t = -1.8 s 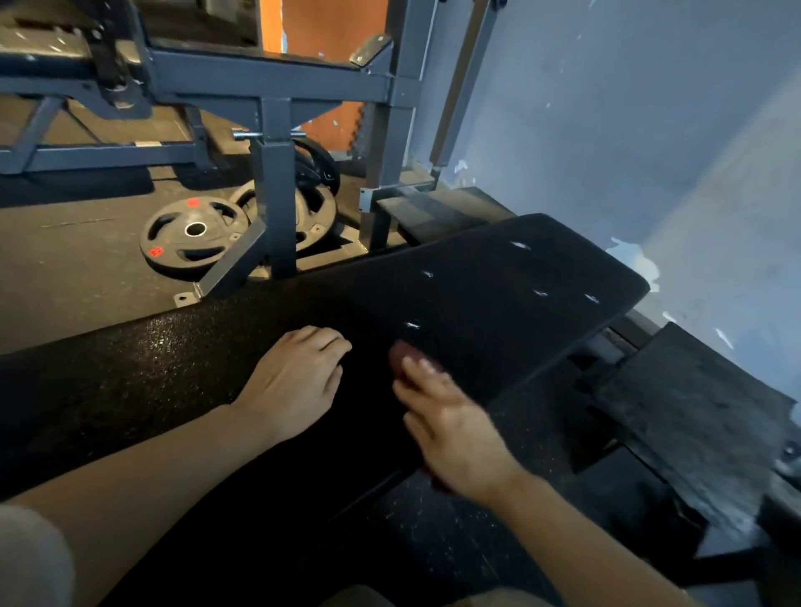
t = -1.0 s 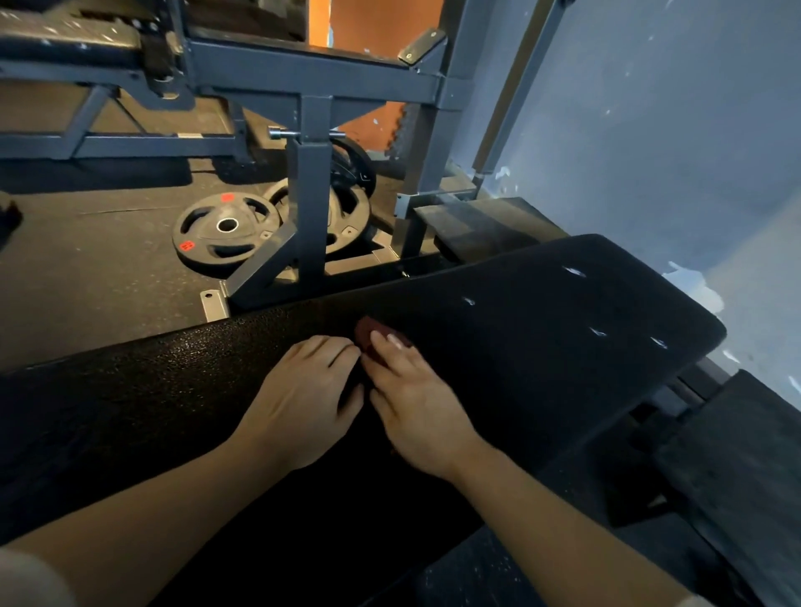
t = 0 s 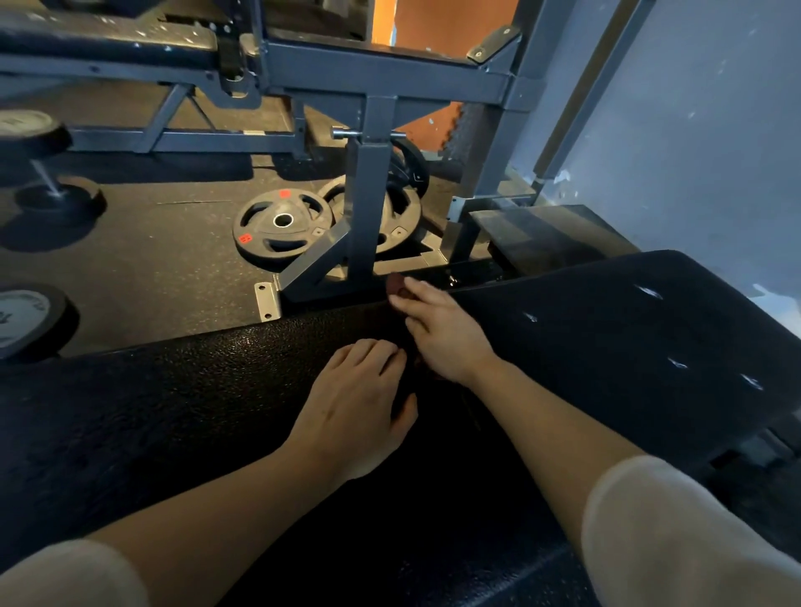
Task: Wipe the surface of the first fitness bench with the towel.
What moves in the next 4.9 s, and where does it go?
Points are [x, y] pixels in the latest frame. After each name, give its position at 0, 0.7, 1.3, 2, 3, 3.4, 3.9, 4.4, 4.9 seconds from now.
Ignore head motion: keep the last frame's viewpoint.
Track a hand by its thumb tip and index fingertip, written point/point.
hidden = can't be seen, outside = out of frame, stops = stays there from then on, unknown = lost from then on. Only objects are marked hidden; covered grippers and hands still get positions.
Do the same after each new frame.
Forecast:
dark red towel: [398, 289] [317, 305] [431, 384] [520, 457] [560, 330] [538, 303] [526, 274] [487, 270] [497, 276]
left hand: [418, 393]/[406, 365] [287, 375]/[301, 349] [307, 485]/[326, 451] [488, 504]/[506, 473] [502, 403]/[516, 362] [508, 401]/[509, 356] [503, 398]/[502, 362] [502, 396]/[499, 362] [509, 392]/[508, 359]
right hand: [410, 313]/[392, 289] [314, 350]/[299, 314] [425, 437]/[417, 386] [527, 523]/[502, 464] [558, 367]/[546, 333] [535, 334]/[525, 309] [523, 298]/[516, 278] [483, 291]/[473, 271] [498, 303]/[488, 280]

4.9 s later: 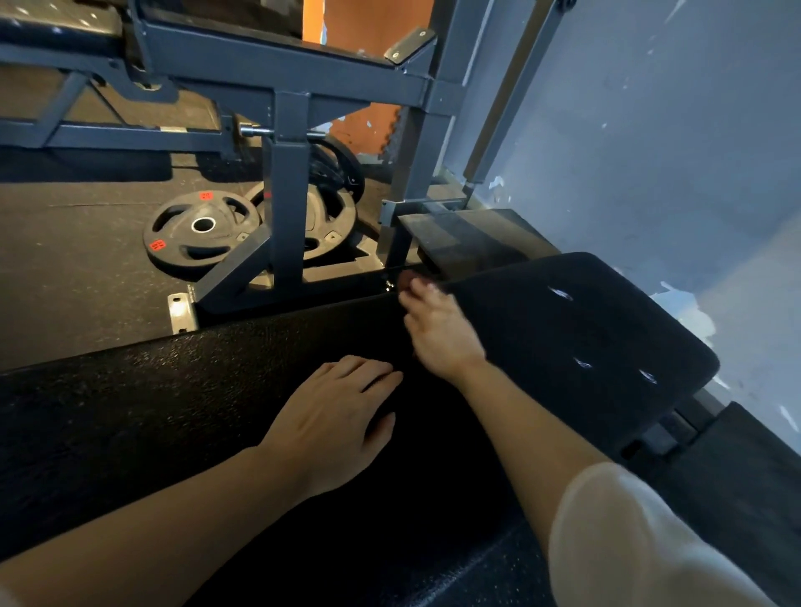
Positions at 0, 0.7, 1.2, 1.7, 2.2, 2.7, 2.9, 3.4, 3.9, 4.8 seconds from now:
dark red towel: [409, 282] [487, 268] [493, 281] [516, 313] [522, 338] [535, 365] [558, 380] [588, 366] [585, 343] [626, 363]
left hand: [404, 409]/[413, 370] [453, 337]/[458, 304] [452, 339]/[458, 307] [453, 338]/[459, 308] [456, 345]/[459, 314] [465, 357]/[476, 327] [537, 386]/[547, 363] [546, 389]/[549, 356] [551, 388]/[554, 357] [542, 392]/[538, 366]
right hand: [410, 310]/[402, 285] [489, 292]/[478, 273] [492, 307]/[486, 284] [510, 344]/[505, 317] [515, 377]/[512, 342] [530, 410]/[518, 376] [564, 428]/[543, 396] [592, 409]/[576, 383] [583, 378]/[574, 348] [624, 400]/[615, 373]

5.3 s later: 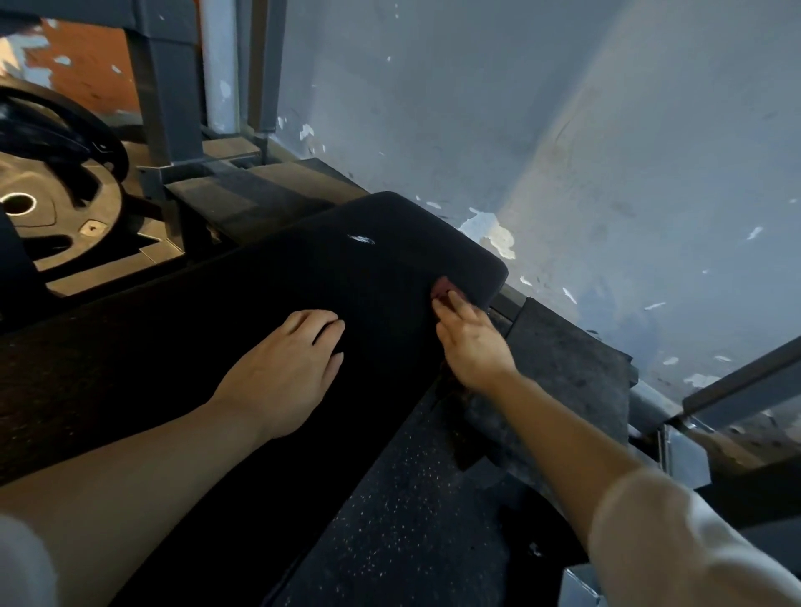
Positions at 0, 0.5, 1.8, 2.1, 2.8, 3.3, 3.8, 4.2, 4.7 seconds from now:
dark red towel: [443, 290] [456, 285] [422, 298] [357, 293] [369, 235] [352, 219] [308, 210] [314, 212] [303, 221]
left hand: [345, 353]/[345, 319] [346, 350]/[347, 318] [347, 346]/[350, 312] [347, 346]/[346, 308] [339, 332]/[310, 281] [341, 344]/[326, 280] [342, 336]/[316, 272] stops
right hand: [441, 323]/[437, 297] [450, 307]/[448, 291] [422, 331]/[415, 302] [361, 340]/[354, 299] [358, 257]/[352, 236] [339, 243]/[330, 223] [305, 239]/[292, 212] [314, 232]/[307, 214] [324, 251]/[304, 231]

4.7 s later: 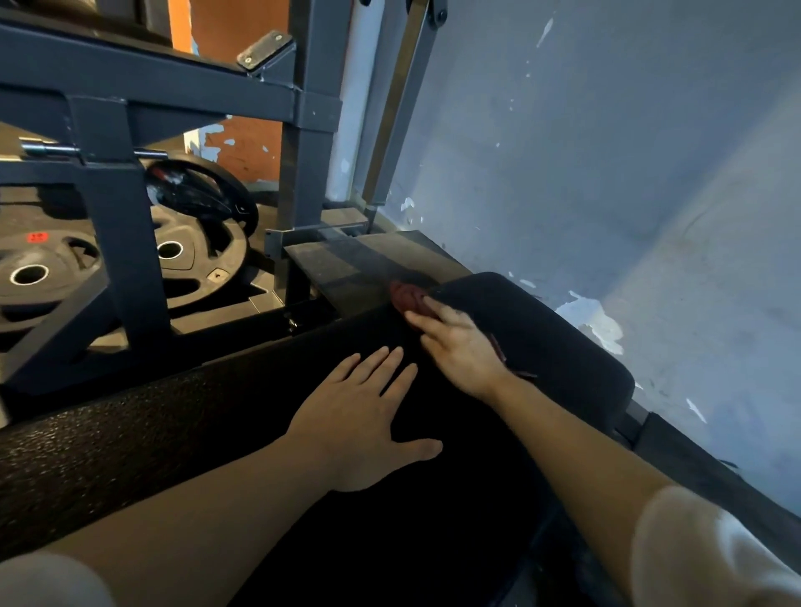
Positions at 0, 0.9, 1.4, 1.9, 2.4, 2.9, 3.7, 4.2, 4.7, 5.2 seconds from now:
dark red towel: [409, 299] [481, 282] [487, 289] [498, 338] [541, 365] [582, 346] [518, 293] [513, 278] [478, 272] [485, 329]
left hand: [438, 438]/[421, 358] [468, 395]/[451, 331] [471, 392]/[452, 331] [480, 397]/[473, 341] [483, 415]/[499, 373] [491, 411]/[503, 374] [484, 407]/[493, 350] [481, 404]/[486, 341] [482, 401]/[482, 337] [395, 437]/[402, 380]
right hand: [426, 334]/[408, 309] [488, 303]/[477, 288] [488, 313]/[477, 293] [512, 375]/[495, 343] [559, 402]/[541, 373] [593, 375]/[579, 354] [519, 311]/[516, 296] [506, 291]/[505, 279] [476, 290]/[468, 274] [490, 358]/[472, 334]

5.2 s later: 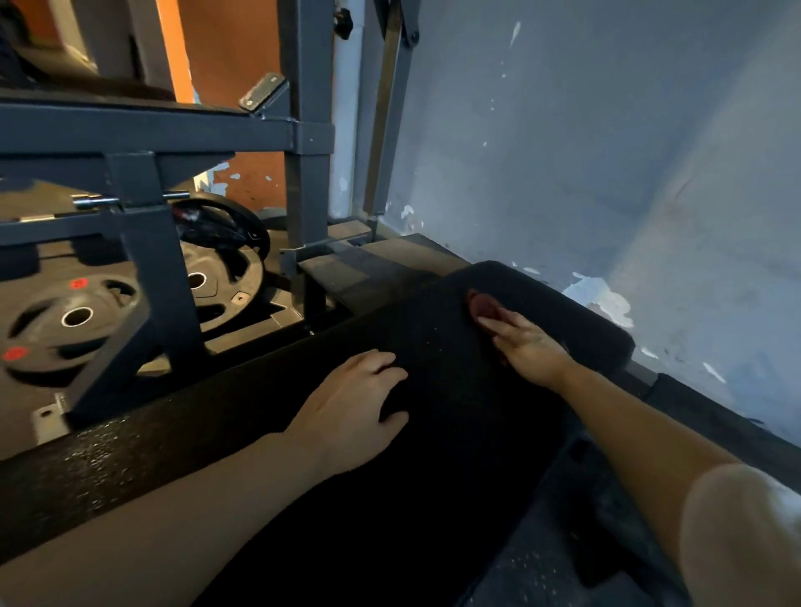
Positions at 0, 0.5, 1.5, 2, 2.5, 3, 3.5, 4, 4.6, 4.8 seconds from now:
dark red towel: [486, 309] [333, 462] outside [656, 567] [612, 419] [627, 390] [634, 369] [651, 361] [644, 378] [616, 402]
left hand: [413, 403]/[414, 357] [292, 580]/[306, 484] outside outside/[551, 537] [584, 438]/[599, 401] [602, 415]/[617, 383] [602, 416]/[622, 385] [611, 418]/[623, 386] [604, 420]/[623, 385] [602, 416]/[622, 384]
right hand: [494, 334]/[475, 316] [388, 503]/[339, 467] outside [649, 599]/[682, 540] [601, 436]/[629, 403] [613, 418]/[624, 376] [624, 396]/[636, 355] [634, 373]/[642, 355] [640, 391]/[637, 367] [612, 411]/[614, 385]

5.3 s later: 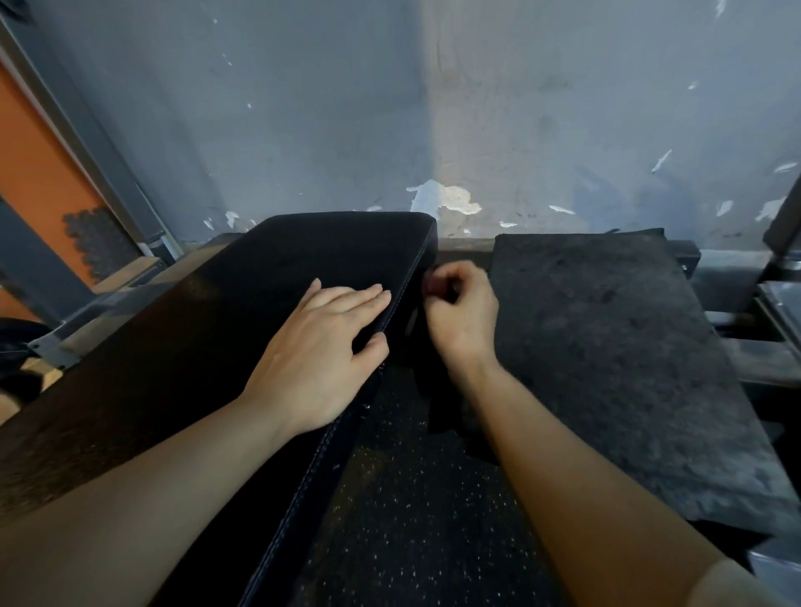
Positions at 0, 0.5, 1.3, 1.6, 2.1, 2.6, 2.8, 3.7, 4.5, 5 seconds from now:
dark red towel: [438, 287] [427, 289] [414, 319] [416, 355] [395, 341] [382, 260] [381, 262] [420, 406] [407, 310] [412, 344]
left hand: [385, 321]/[395, 271] [385, 323]/[394, 275] [343, 308]/[377, 292] [311, 420]/[330, 364] [314, 484]/[328, 387] [317, 483]/[321, 382] [282, 527]/[319, 383] [294, 521]/[326, 385] [317, 480]/[325, 383] [313, 477]/[323, 383]
right hand: [432, 299]/[429, 275] [418, 308]/[421, 273] [404, 353]/[405, 313] [410, 384]/[402, 356] [382, 375]/[382, 330] [351, 299]/[343, 280] [366, 305]/[352, 287] [425, 407]/[415, 372] [387, 335]/[423, 276] [408, 363]/[411, 312]

